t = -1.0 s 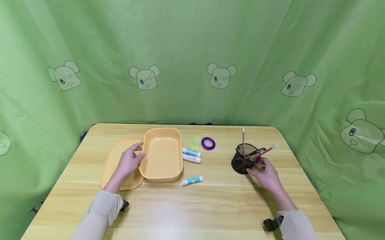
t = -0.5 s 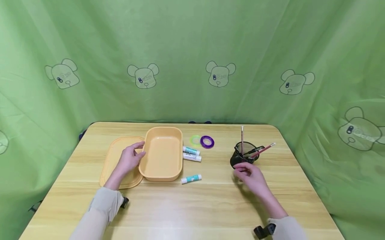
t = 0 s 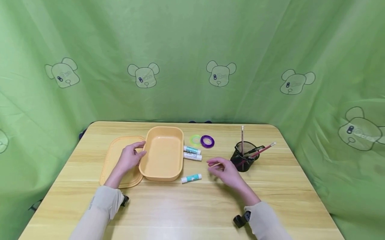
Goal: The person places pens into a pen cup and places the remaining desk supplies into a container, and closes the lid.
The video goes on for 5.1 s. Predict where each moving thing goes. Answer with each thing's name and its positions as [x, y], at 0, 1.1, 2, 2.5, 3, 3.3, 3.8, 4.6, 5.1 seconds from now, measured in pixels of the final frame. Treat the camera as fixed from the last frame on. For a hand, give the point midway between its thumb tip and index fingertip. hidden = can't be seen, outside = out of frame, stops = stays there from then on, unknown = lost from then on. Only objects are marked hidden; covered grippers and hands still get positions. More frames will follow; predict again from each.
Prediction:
teal and white glue stick: [191, 178] [191, 179] [196, 169] [200, 154] [189, 146] [176, 143] [159, 139] stops
right hand: [217, 165] [206, 175] [211, 167] [215, 154] [204, 146] [190, 142] [174, 138] stops

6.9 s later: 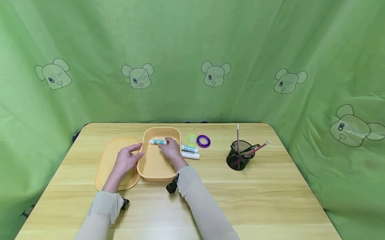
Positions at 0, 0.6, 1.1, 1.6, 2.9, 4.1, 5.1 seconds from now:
white glue stick: [191, 155] [191, 155] [191, 155] [191, 155] [191, 155] [192, 143] [167, 142]
right hand: [172, 140] [172, 138] [184, 135] [206, 147] [206, 154] [211, 142] [187, 141]

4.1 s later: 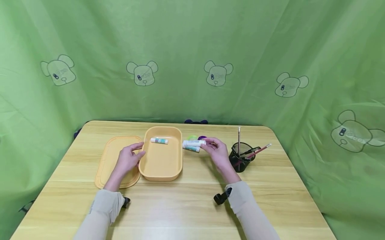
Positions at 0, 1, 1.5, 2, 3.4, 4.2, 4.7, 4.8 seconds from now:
white glue stick: [194, 143] [170, 142] [160, 141] [157, 142] [158, 146] stops
right hand: [211, 142] [188, 141] [178, 139] [174, 139] [174, 143] stops

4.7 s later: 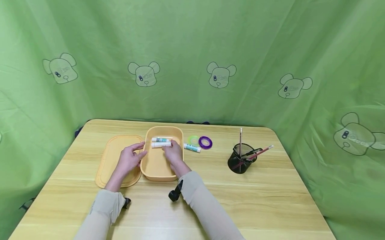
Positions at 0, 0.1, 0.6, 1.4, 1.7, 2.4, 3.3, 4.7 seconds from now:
teal and white glue stick: [192, 147] [192, 147] [192, 147] [192, 147] [192, 147] [192, 149] [192, 150] [195, 138]
right hand: [177, 143] [177, 142] [177, 140] [201, 136] [209, 141] [207, 147] [204, 150] [209, 137]

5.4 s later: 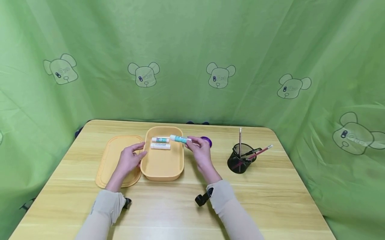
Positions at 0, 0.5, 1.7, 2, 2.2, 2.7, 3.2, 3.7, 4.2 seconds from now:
teal and white glue stick: [181, 139] [169, 141] [158, 149] [157, 150] stops
right hand: [197, 139] [185, 140] [173, 146] stops

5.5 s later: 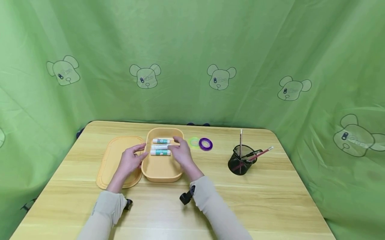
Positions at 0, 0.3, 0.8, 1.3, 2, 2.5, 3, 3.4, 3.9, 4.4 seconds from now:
purple tape roll: [206, 144] [206, 144] [206, 144] [205, 143] [207, 141] [205, 140] [203, 137] [195, 137] [188, 139] [176, 143]
right hand: [181, 141] [195, 134] [212, 135] [215, 141] [216, 139] [214, 138] [213, 136] [204, 136] [197, 138] [185, 142]

